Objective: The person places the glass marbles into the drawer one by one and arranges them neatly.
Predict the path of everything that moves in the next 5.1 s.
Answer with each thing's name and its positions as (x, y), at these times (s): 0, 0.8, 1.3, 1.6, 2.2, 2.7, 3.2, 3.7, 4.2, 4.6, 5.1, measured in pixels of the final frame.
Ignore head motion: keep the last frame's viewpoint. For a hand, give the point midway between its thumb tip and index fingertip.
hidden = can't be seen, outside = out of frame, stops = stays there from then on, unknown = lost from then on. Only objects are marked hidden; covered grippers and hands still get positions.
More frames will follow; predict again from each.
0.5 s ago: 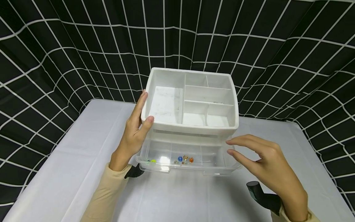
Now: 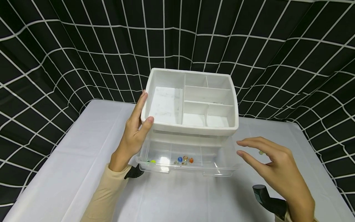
right hand: (243, 152) (253, 147) (263, 141) (262, 141) (261, 141) (260, 143) (264, 146) (265, 150) (265, 153) (263, 155) (262, 155)

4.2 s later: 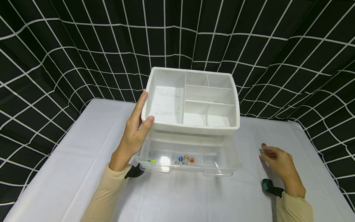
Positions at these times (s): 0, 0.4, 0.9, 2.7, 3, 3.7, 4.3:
light green glass marble: (262, 152) (260, 153) (260, 154) (259, 148) (259, 147) (258, 144) (256, 144)
right hand: (266, 153) (264, 154) (264, 155) (261, 148) (261, 146) (259, 144) (259, 144)

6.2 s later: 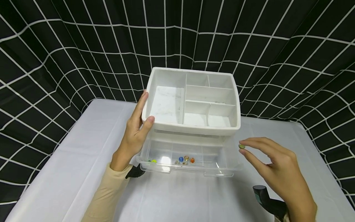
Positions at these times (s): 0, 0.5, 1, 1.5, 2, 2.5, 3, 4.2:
light green glass marble: (242, 146) (230, 146) (218, 148) (211, 151) (204, 155) (199, 157) (196, 163) (196, 163)
right hand: (243, 147) (234, 149) (220, 151) (215, 154) (206, 157) (202, 160) (202, 156) (237, 150)

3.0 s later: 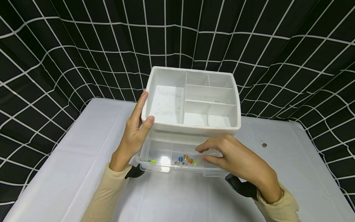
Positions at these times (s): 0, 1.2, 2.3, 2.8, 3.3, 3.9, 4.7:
right hand: (202, 156) (238, 150) (259, 140) (263, 135) (265, 136) (265, 138) (266, 141)

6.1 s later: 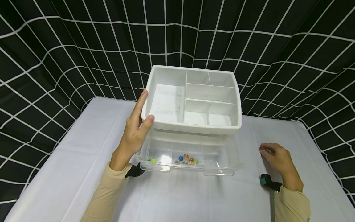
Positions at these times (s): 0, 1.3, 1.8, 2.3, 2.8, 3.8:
dark reddish-brown glass marble: (261, 148) (261, 146) (260, 142) (258, 139) (257, 138) (253, 139)
right hand: (265, 149) (263, 145) (262, 141) (260, 138) (259, 138) (257, 141)

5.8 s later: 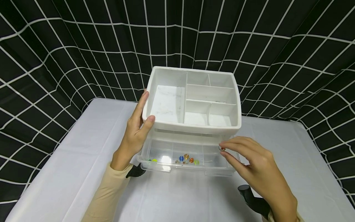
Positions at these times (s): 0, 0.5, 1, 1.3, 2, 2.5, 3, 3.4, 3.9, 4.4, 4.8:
dark reddish-brown glass marble: (222, 148) (209, 150) (207, 151) (193, 162) stops
right hand: (225, 152) (213, 152) (208, 154) (207, 153) (208, 156) (203, 170) (198, 189) (187, 189) (185, 180) (188, 170) (186, 163)

